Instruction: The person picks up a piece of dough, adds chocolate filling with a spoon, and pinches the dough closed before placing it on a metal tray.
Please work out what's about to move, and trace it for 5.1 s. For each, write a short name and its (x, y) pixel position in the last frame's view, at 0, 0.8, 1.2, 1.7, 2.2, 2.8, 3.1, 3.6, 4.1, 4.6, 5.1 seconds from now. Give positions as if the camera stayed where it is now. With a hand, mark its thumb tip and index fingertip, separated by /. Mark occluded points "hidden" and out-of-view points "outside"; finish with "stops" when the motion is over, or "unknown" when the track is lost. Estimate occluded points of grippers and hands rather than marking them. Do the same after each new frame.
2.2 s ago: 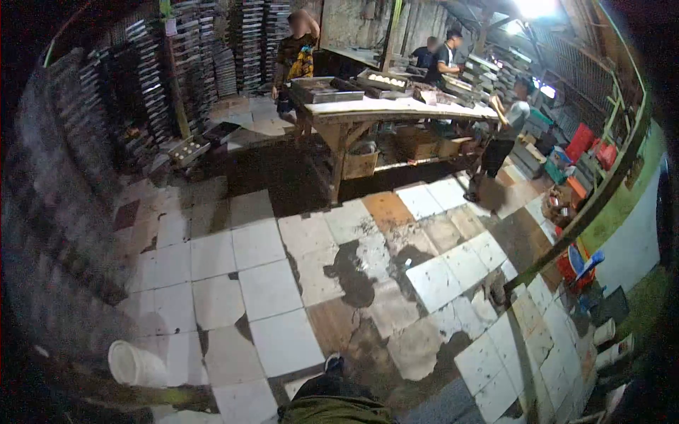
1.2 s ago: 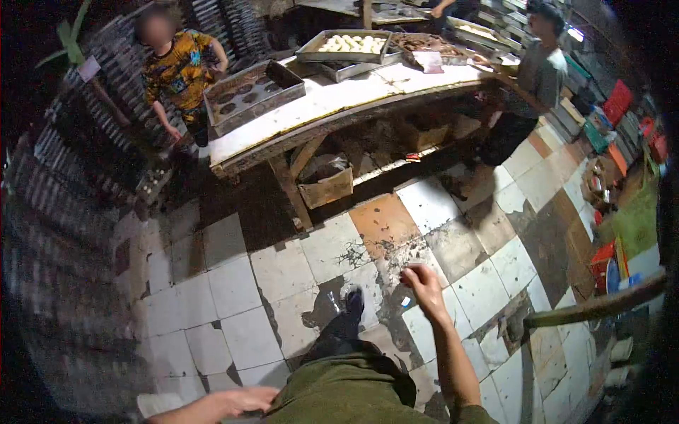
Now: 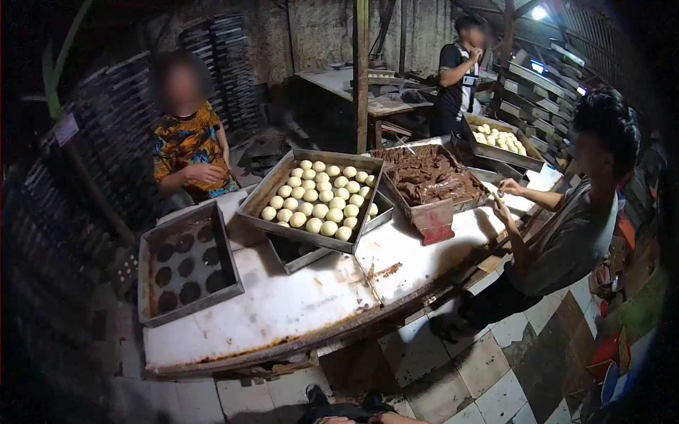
metal spoon: hidden (306, 326) (341, 306) (482, 358) (490, 340) (502, 311) (470, 270) (417, 268) (425, 224) (453, 185) (435, 202)
pale dough ball: hidden hidden hidden hidden hidden (370, 160) (431, 291) (394, 325) (396, 297) (420, 244) (429, 183)
left hand: outside (283, 340)/(284, 349) (328, 309)/(332, 323) (414, 374)/(411, 366) (402, 159)/(401, 157) (370, 163)/(370, 158) (441, 295)/(434, 286) (395, 336)/(395, 315) (394, 308)/(396, 290) (417, 241)/(417, 240) (418, 182)/(424, 180)
right hand: outside (338, 255)/(364, 228) (340, 308)/(331, 313) (478, 362)/(476, 362) (510, 344)/(504, 347) (510, 292)/(507, 293) (473, 270)/(470, 263) (414, 273)/(412, 279) (424, 225)/(422, 220) (458, 186)/(459, 186) (446, 211)/(441, 191)

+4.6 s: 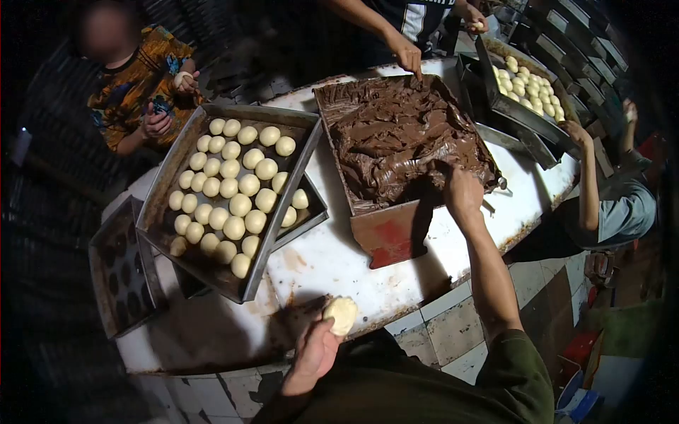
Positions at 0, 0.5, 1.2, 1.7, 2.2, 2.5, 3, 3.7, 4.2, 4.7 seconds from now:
metal spoon: (441, 172) (388, 230) (397, 235) stops
pale dough ball: (339, 315) (366, 219) (262, 395) (204, 403) (163, 372) (158, 372) (149, 391) (177, 388) (161, 373) (129, 343)
left hand: (332, 316)/(342, 299) (339, 224)/(362, 205) (230, 407)/(250, 378) (197, 408)/(192, 396) (157, 377)/(150, 365) (148, 374)/(148, 366) (134, 392)/(137, 389) (167, 387)/(162, 380) (150, 375)/(147, 370) (117, 345)/(116, 339)
right hand: (450, 177)/(451, 175) (408, 247)/(402, 220) (280, 361)/(278, 352) (179, 398)/(181, 396) (152, 373)/(152, 369) (152, 380)/(148, 378) (141, 391)/(142, 388) (184, 401)/(175, 395) (160, 384)/(154, 379) (123, 347)/(121, 341)

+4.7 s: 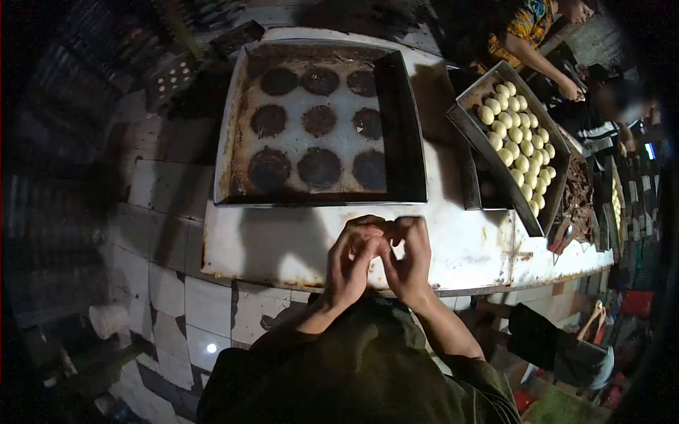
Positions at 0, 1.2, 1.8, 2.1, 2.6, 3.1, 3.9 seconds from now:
metal spoon: (564, 233) (564, 233) (564, 233) (564, 233) (565, 235) (574, 252) (561, 230)
pale dough ball: (379, 235) (318, 166) stops
pale dough ball: (533, 209) (533, 209) (533, 209) (533, 210) (554, 228) (552, 282) (532, 273)
left hand: (373, 233)/(373, 221) (301, 274)/(319, 246) (556, 257)/(554, 251) (536, 215)/(542, 201) (560, 232)/(564, 214) (556, 287)/(560, 273) (539, 274)/(537, 263)
right hand: (378, 241)/(391, 230) (322, 174)/(313, 162) (504, 341)/(492, 327) (524, 322)/(530, 316) (565, 247)/(571, 244) (576, 266)/(581, 260) (568, 241)/(566, 238)

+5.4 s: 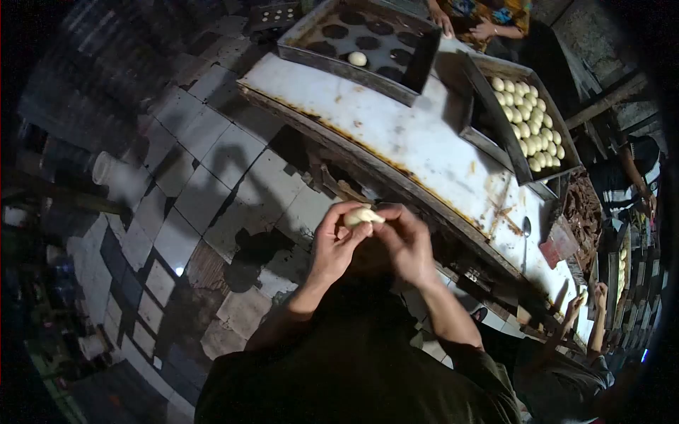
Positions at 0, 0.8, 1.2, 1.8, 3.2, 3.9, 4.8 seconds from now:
metal spoon: (525, 238) (525, 238) (525, 238) (525, 238) hidden (529, 232) (547, 244)
pale dough ball: (362, 217) (410, 155) (414, 124) (314, 58) (319, 49) stops
pale dough ball: (523, 138) (523, 138) (523, 138) hidden (518, 127) (474, 239) (532, 266)
left hand: (368, 222)/(364, 204) (427, 153)/(427, 136) (427, 113)/(430, 105) (304, 31)/(312, 30) (366, 107)/(376, 115) (458, 225)/(464, 229) (521, 258)/(523, 257)
right hand: (375, 228)/(377, 214) (418, 156)/(422, 152) (424, 117)/(426, 114) (309, 52)/(312, 47) (513, 130)/(517, 132) (536, 234)/(537, 234) (556, 246)/(556, 249)

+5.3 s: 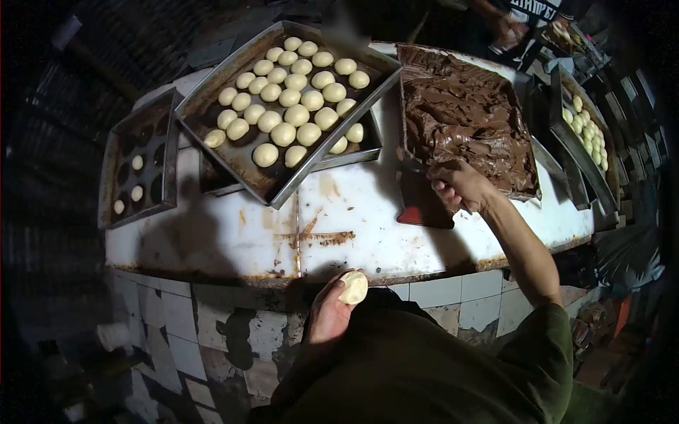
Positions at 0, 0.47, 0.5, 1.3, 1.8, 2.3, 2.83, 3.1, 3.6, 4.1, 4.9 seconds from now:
metal spoon: (416, 165) (418, 205) (421, 202) (422, 211) (264, 300) (216, 197) (224, 209) stops
pale dough ball: (352, 287) (355, 290) (356, 291) (339, 285) (213, 322) (159, 301) (151, 269) (126, 264) (107, 253) (181, 223) (194, 246)
left hand: (343, 281)/(353, 270) (346, 283)/(358, 272) (346, 284)/(358, 273) (338, 288)/(337, 261) (192, 322)/(203, 309) (146, 306)/(159, 280) (150, 268)/(151, 255) (122, 255)/(124, 249) (104, 249)/(107, 243) (152, 258)/(153, 255) (122, 258)/(123, 253)
right hand: (432, 169)/(433, 174) (433, 209)/(431, 213) (435, 203)/(432, 207) (429, 219)/(419, 221) (266, 303)/(270, 300) (213, 222)/(214, 218) (152, 275)/(147, 264) (129, 271)/(124, 264) (112, 263)/(106, 258) (180, 218)/(181, 215) (195, 249)/(193, 238)

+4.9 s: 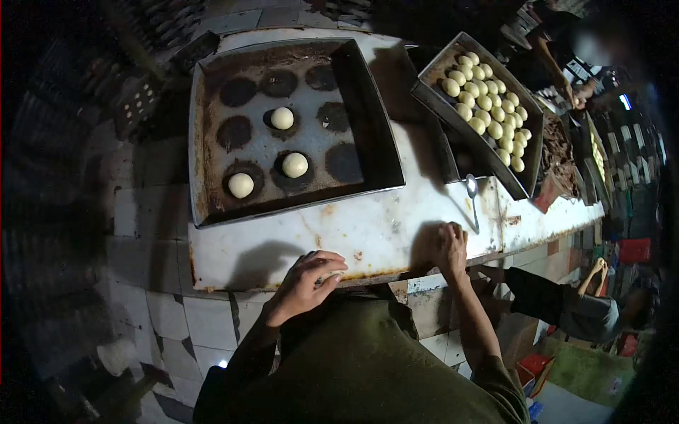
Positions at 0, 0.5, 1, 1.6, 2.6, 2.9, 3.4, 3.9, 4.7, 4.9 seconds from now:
metal spoon: (472, 198) (472, 198) (472, 198) (472, 198) (569, 204) (575, 178) (573, 203) (580, 202) (575, 269) (575, 269)
pale dough ball: (446, 235) (340, 165) (349, 163) stops
pale dough ball: hidden hidden hidden (440, 254) (517, 278) (544, 245) (553, 195) (539, 236) (470, 298) (452, 295)
left hand: (336, 273)/(341, 264) (311, 286)/(314, 273) (282, 287)/(284, 275) (451, 248)/(453, 240) (536, 286)/(531, 267) (561, 247)/(557, 234) (577, 194)/(576, 189) (565, 231)/(552, 216) (506, 327)/(500, 307) (483, 314)/(474, 302)
right hand: (445, 238)/(446, 226) (349, 158)/(353, 147) (422, 130)/(424, 121) (479, 301)/(476, 293) (570, 212)/(568, 211) (575, 181)/(573, 183) (564, 213)/(572, 201) (568, 214)/(573, 210) (507, 320)/(508, 312) (488, 326)/(495, 319)

